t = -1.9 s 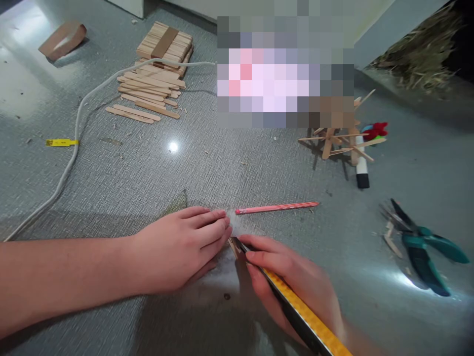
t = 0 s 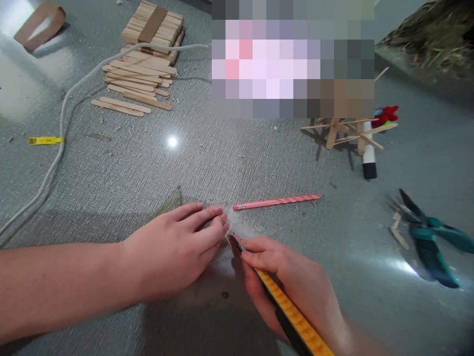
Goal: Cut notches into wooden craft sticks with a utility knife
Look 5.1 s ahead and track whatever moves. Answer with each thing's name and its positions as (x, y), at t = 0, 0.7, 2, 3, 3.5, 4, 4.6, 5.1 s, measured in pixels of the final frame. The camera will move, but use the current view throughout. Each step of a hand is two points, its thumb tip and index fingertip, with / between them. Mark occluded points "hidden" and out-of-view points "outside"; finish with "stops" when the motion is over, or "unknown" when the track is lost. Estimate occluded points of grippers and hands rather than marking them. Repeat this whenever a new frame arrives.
yellow and black utility knife: (285, 307) (281, 304) (290, 295) (279, 303) (279, 303) (284, 299) (280, 301) (281, 310)
left hand: (214, 255)/(225, 232) (215, 253)/(227, 230) (213, 258)/(227, 231) (212, 253)/(226, 231) (213, 255)/(226, 231) (211, 257)/(226, 234) (212, 257)/(227, 235) (220, 267)/(225, 232)

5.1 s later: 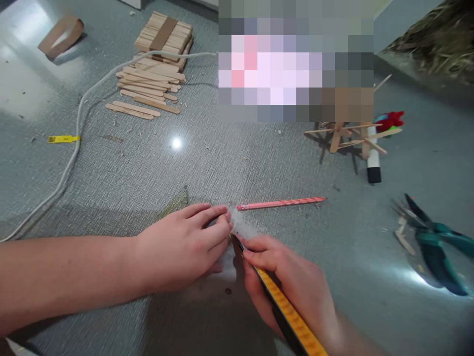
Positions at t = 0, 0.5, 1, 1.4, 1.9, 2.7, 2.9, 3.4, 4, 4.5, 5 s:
yellow and black utility knife: (281, 305) (278, 306) (283, 304) (285, 295) (285, 295) (282, 304) (288, 301) (289, 296) (284, 293) (283, 296) (284, 300)
left hand: (223, 265)/(228, 231) (225, 263)/(229, 229) (224, 262)/(229, 231) (222, 257)/(230, 232) (216, 251)/(230, 231) (225, 259)/(227, 233) (223, 256)/(230, 231) (219, 252)/(233, 231) (217, 252)/(232, 231) (221, 252)/(231, 231) (226, 259)/(229, 232)
right hand: (249, 260)/(243, 270) (248, 267)/(242, 268) (253, 263)/(244, 272) (254, 262)/(248, 260) (253, 260)/(247, 258) (248, 262)/(244, 266) (255, 265)/(247, 267) (255, 258)/(251, 257) (254, 261)/(250, 255) (249, 257)/(249, 264) (252, 264)/(253, 266)

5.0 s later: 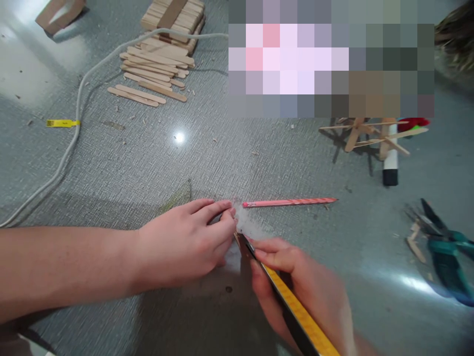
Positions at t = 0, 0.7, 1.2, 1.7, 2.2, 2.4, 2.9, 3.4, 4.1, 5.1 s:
yellow and black utility knife: (289, 302) (292, 300) (291, 308) (308, 308) (326, 307) (320, 314) (317, 317) (342, 333) (327, 331) (323, 331)
wooden craft stick: (237, 238) (238, 239) (236, 233) (237, 233) (236, 249) (234, 253) (231, 259) (230, 260) (223, 263) (220, 262)
left hand: (227, 256)/(231, 228) (223, 250)/(234, 227) (230, 255)/(232, 226) (226, 256)/(229, 219) (223, 244)/(232, 230) (222, 239)/(220, 237) (225, 251)/(216, 245) (222, 249)/(212, 242) (219, 248)/(208, 256) (214, 234)/(211, 258)
right hand: (256, 263)/(257, 265) (256, 261)/(253, 254) (253, 261)/(253, 271) unknown

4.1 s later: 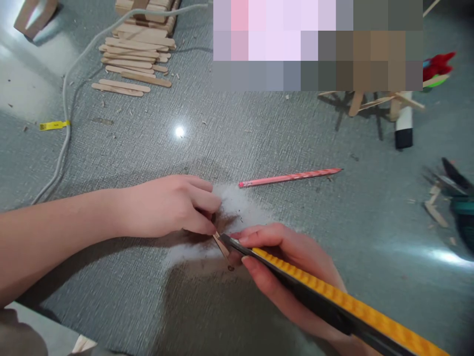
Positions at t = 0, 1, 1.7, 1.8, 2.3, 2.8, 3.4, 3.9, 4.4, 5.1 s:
yellow and black utility knife: (322, 295) (317, 295) (273, 296) (271, 293) (266, 290) (263, 290) (284, 289) (322, 303) (262, 285) (251, 290)
wooden craft stick: (221, 243) (218, 242) (216, 243) (216, 244) (214, 244) (214, 246) (216, 247) (238, 215) (237, 195) (253, 227)
left hand: (215, 229)/(206, 239) (210, 217)/(209, 240) (215, 228)/(204, 231) (216, 228)/(203, 233) (216, 226)/(200, 234) (212, 222)/(197, 234) (213, 226)/(201, 233) (240, 255)/(223, 205) (211, 221)/(203, 227) (215, 253)/(229, 234)
right hand: (243, 254)/(242, 251) (240, 252)/(236, 250) (235, 260)/(236, 261) (233, 260)/(234, 262) (235, 264)/(233, 264) (235, 262)/(232, 265) (238, 258)/(239, 260) (264, 263)/(254, 242) (239, 253)/(241, 225) (257, 242)/(237, 257)

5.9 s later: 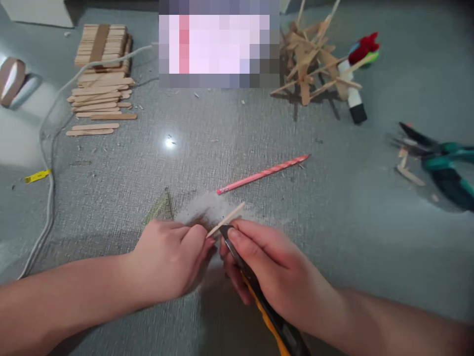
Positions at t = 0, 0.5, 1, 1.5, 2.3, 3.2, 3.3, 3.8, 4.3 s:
yellow and black utility knife: (259, 297) (276, 311) (276, 311) (276, 310) (257, 306) (261, 303) (269, 301) (270, 301) (272, 305)
wooden craft stick: (224, 221) (226, 220) (228, 221) (228, 222) (233, 251) (220, 247) (202, 218) (222, 244) (224, 241)
left hand: (209, 238)/(197, 253) (212, 236)/(198, 251) (214, 238)/(198, 253) (216, 239)/(198, 254) (203, 266)/(199, 265) (192, 261)/(180, 275) (188, 246)/(170, 267) (189, 255)/(195, 239) (192, 257)/(202, 241)
right hand: (226, 230)/(231, 264) (228, 228)/(240, 267) (229, 231)/(240, 270) (227, 230)/(237, 266) (228, 262)/(247, 296) (234, 259)/(253, 298) (232, 261)/(251, 296) (240, 261)/(245, 292) (243, 265)/(245, 296)

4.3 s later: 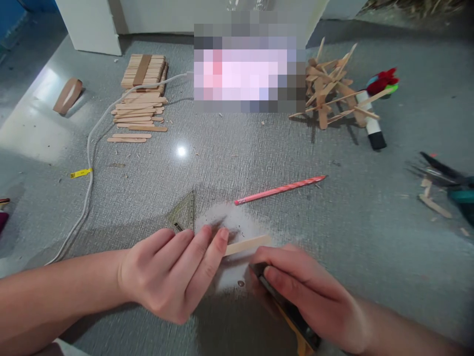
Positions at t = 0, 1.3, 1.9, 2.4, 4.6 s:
yellow and black utility knife: (287, 309) (287, 298) (246, 270) (242, 268) hidden
wooden craft stick: (242, 246) (225, 240) (231, 261) (232, 262) hidden
left hand: (212, 257)/(221, 244) (220, 239)/(228, 241) (230, 263)/(228, 258) (234, 266)/(229, 259) (230, 254)/(240, 249)
right hand: (261, 268)/(260, 301) (254, 249)/(261, 281) (248, 275)/(263, 296) (247, 274)/(258, 294) (239, 280)/(236, 289)

